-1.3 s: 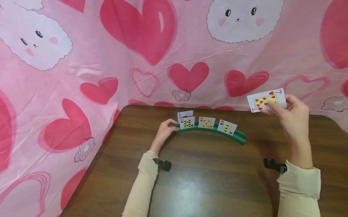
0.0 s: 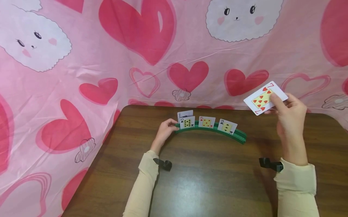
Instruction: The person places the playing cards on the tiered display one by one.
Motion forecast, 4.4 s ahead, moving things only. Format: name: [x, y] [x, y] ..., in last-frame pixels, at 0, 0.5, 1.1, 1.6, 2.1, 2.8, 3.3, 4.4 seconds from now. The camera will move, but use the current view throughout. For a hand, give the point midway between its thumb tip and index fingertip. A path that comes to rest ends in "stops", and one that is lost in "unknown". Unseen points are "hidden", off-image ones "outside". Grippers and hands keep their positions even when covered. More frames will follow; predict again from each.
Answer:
seven of hearts playing card: [265, 98] [258, 97] [248, 100] [241, 102] [235, 104] [226, 110] [220, 114] [218, 115]
right hand: [275, 93] [266, 94] [254, 97] [246, 99] [239, 102] [231, 107] [226, 111] [222, 114]

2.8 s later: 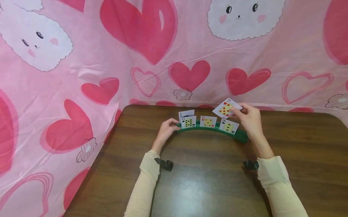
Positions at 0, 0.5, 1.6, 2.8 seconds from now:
seven of hearts playing card: [227, 109] [222, 113] [219, 115] [214, 115]
right hand: [233, 106] [228, 110] [224, 114] [220, 114]

